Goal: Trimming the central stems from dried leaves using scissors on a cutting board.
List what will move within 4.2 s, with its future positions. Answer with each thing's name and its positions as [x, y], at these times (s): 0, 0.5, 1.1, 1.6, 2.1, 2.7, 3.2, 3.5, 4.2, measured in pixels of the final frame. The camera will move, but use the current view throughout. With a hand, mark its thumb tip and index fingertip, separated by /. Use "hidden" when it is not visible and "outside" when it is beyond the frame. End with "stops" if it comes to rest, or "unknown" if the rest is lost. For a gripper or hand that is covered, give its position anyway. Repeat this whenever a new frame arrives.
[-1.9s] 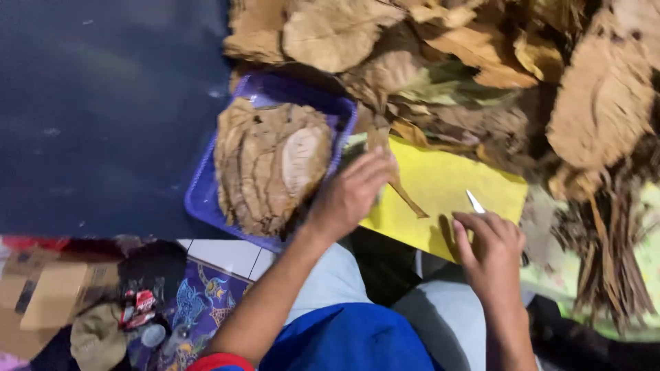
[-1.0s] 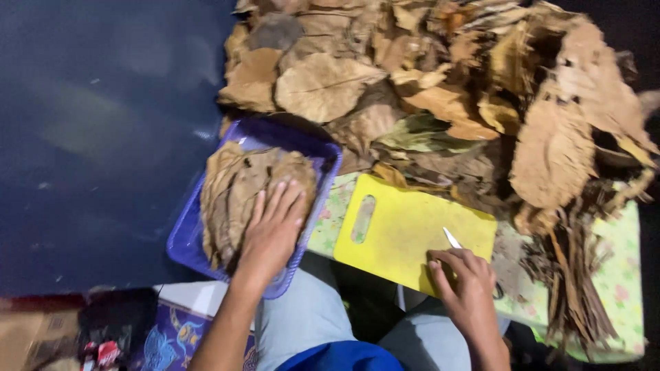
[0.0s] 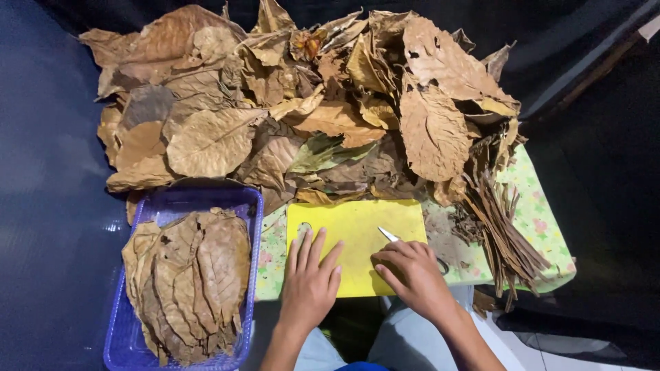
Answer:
scissors with black handles: [404, 246] [404, 246] [404, 246] [404, 246] [404, 246] [404, 246] [404, 252] [405, 252] [398, 274]
oval orange-brown dried leaf: [336, 123] [328, 113] [356, 194] [353, 242] [344, 240] [342, 250] [319, 249] stops
left hand: [339, 269]/[339, 242] [338, 263]/[339, 238] [332, 263]/[325, 235] [318, 259]/[322, 245] [323, 289]/[323, 272] [355, 287]/[355, 264] [348, 280]/[326, 251] [353, 260]/[342, 233] [361, 255]/[360, 231]
right hand: [379, 269]/[376, 260] [358, 139]/[359, 120] [392, 225]/[377, 214] [389, 262]/[378, 258] [399, 259]/[388, 249] [374, 274]/[365, 263] [417, 272]/[415, 256] [416, 279]/[416, 256] [413, 305]/[408, 288]

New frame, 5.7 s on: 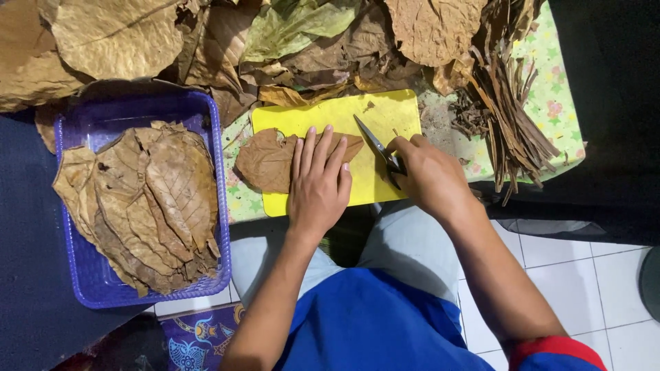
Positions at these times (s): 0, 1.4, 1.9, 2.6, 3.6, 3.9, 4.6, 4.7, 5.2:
scissors with black handles: [383, 151] [384, 148] [384, 148] [384, 148] [386, 149] [387, 146] [429, 161] [432, 164] [426, 169]
oval orange-brown dried leaf: [295, 160] [303, 157] [297, 154] [333, 190] [317, 149] stops
left hand: [346, 165]/[345, 140] [352, 165]/[354, 143] [338, 187]/[327, 160] [323, 188]/[335, 178] [340, 193]/[324, 169] [344, 144]/[348, 128] [338, 145]/[339, 132] [338, 147]/[339, 132] [339, 147]/[337, 127]
right hand: [399, 180]/[393, 149] [472, 129]/[480, 124] [384, 177]/[383, 160] [373, 192]/[371, 179] [404, 172]/[413, 148] [404, 172]/[404, 142] [446, 190]/[438, 160] [455, 201]/[444, 169] [448, 187]/[427, 170]

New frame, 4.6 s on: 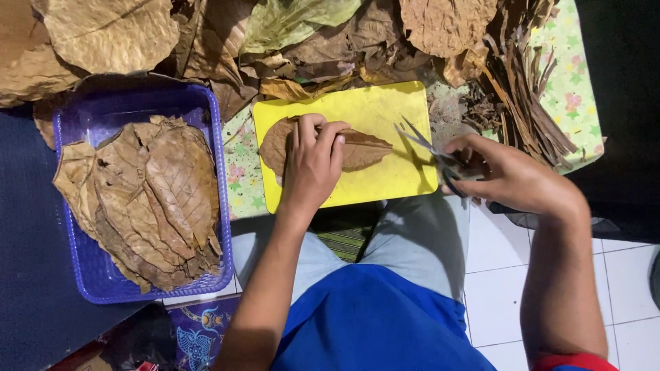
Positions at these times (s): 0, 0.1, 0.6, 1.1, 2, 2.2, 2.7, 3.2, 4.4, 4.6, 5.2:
scissors with black handles: [437, 157] [440, 160] [433, 165] [435, 163] [426, 159] [426, 158] [426, 159] [425, 159] [422, 154] [421, 154] [412, 151]
left hand: [342, 140]/[342, 127] [342, 142]/[343, 126] [343, 142]/[341, 121] [340, 139]/[337, 128] [340, 136]/[338, 129] [339, 136]/[337, 130] [359, 172]/[359, 144] [371, 196]/[364, 159] stops
right hand: [453, 188]/[446, 156] [463, 199]/[452, 165] [456, 185]/[435, 166] [457, 187]/[439, 164] [450, 173]/[426, 161] [448, 173]/[425, 159] [447, 172]/[425, 159] [449, 176]/[428, 161] [444, 166]/[425, 154] [443, 166]/[424, 152] [442, 162]/[419, 149]

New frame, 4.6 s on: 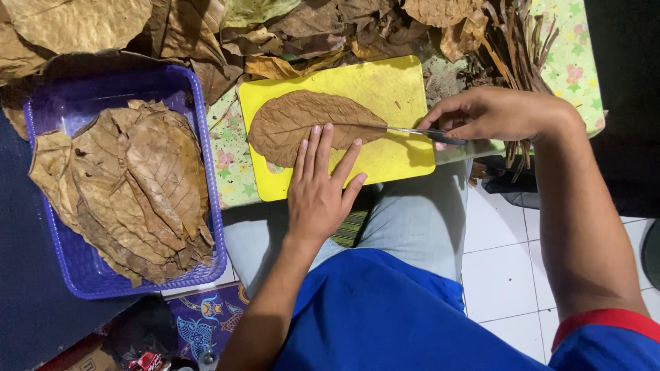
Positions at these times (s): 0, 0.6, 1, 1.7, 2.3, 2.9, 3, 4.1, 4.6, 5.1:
scissors with black handles: [418, 132] [408, 129] [404, 128] [396, 128] [392, 127] [389, 124] [384, 124] [383, 122] [372, 121] [376, 123]
oval orange-brown dried leaf: [315, 127] [313, 126] [311, 126] [314, 127] [313, 126] [313, 124] [314, 122] [322, 119] [321, 118] [326, 119]
left hand: [365, 175]/[357, 138] [365, 174]/[358, 137] [365, 174]/[357, 138] [363, 173]/[356, 137] [363, 174]/[356, 137] [364, 172]/[357, 138] [364, 172]/[357, 137] [364, 172]/[352, 134] [365, 175]/[352, 134] [341, 172]/[321, 136]
right hand: [441, 144]/[420, 130] [440, 139]/[415, 127] [436, 136]/[413, 124] [433, 137]/[405, 125] [423, 137]/[398, 123] [424, 130]/[398, 120] [416, 135]/[394, 118] [418, 128]/[391, 116] [406, 131]/[380, 118] [406, 133]/[382, 119]

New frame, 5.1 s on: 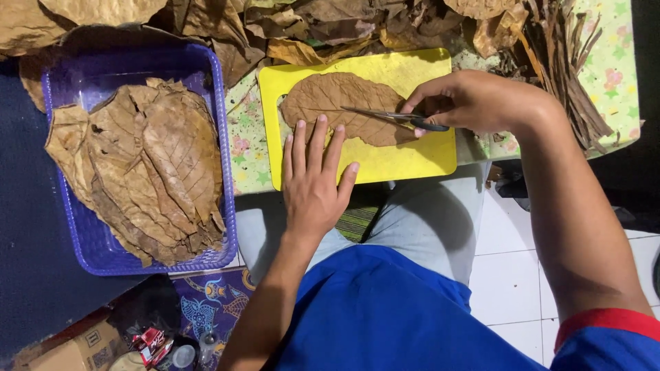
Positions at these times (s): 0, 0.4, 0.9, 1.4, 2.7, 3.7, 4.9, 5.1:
scissors with black handles: [396, 116] [387, 116] [383, 116] [379, 116] [373, 115] [356, 115] [351, 113] [343, 111]
left hand: [357, 164]/[338, 126] [356, 164]/[342, 127] [355, 163]/[346, 129] [355, 162]/[348, 128] [356, 163]/[352, 130] stops
right hand: [427, 130]/[402, 113] [418, 129]/[393, 111] [415, 130]/[391, 112] [412, 129]/[389, 112] [403, 131]/[384, 112] [386, 132]/[367, 115] [379, 130]/[363, 112] [373, 127]/[354, 108]

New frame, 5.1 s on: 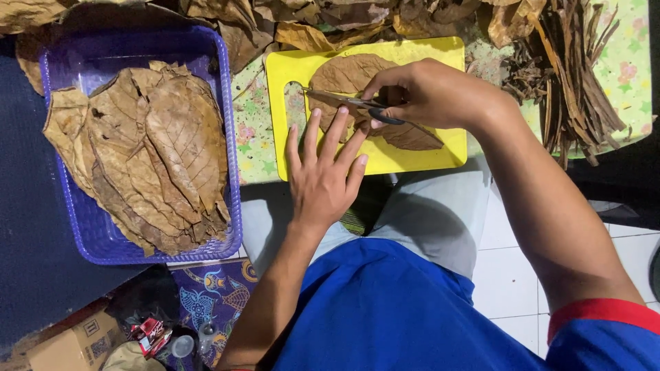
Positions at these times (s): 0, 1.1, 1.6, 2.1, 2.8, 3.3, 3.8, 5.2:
scissors with black handles: [356, 102] [473, 153] [478, 154] [479, 154] [472, 149] [465, 143] [469, 141] [458, 140]
oval orange-brown dried leaf: [367, 105] [370, 118] stops
left hand: [365, 155]/[362, 127] [377, 110]/[375, 107] [377, 114]/[374, 100] [382, 116]/[377, 95] [382, 111]/[377, 106] stops
right hand: [386, 120]/[367, 100] [497, 188]/[486, 153] [507, 190]/[497, 158] [507, 190]/[495, 157] [496, 180]/[482, 151] [493, 175]/[479, 146] [504, 173]/[483, 140] [492, 166]/[472, 138]

